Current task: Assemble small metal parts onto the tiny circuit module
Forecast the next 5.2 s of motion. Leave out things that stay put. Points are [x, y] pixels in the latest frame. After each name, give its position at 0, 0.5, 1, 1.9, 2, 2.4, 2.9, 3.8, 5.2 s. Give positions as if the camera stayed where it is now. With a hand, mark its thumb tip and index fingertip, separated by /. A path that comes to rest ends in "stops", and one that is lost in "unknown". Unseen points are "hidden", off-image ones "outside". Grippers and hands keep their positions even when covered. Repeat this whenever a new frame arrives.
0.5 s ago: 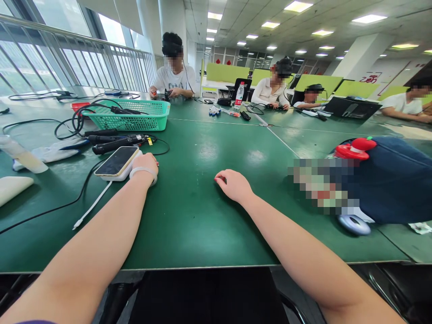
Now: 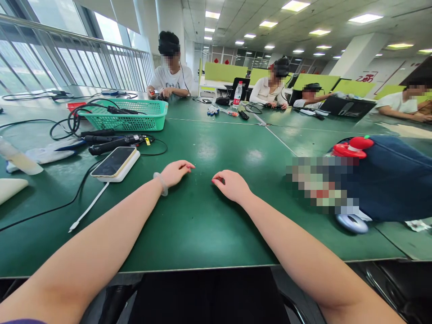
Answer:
small metal part: hidden [211, 191] [211, 191] [211, 191] [211, 191] [211, 191] [213, 191] [210, 193] [209, 182]
left hand: [188, 167]/[192, 168] [201, 176]/[203, 176] [201, 180]/[206, 175] [208, 185]/[213, 175] [208, 185]/[213, 175] [208, 187]/[213, 173] [204, 185]/[207, 176] [205, 187]/[205, 178] [207, 187]/[204, 181]
right hand: [214, 181]/[213, 183] [212, 187]/[206, 190] [209, 187]/[207, 189] [210, 178]/[214, 184] [211, 177]/[215, 185] [209, 178]/[214, 186] [215, 189]/[215, 193] [216, 190]/[214, 192] [212, 182]/[210, 186]

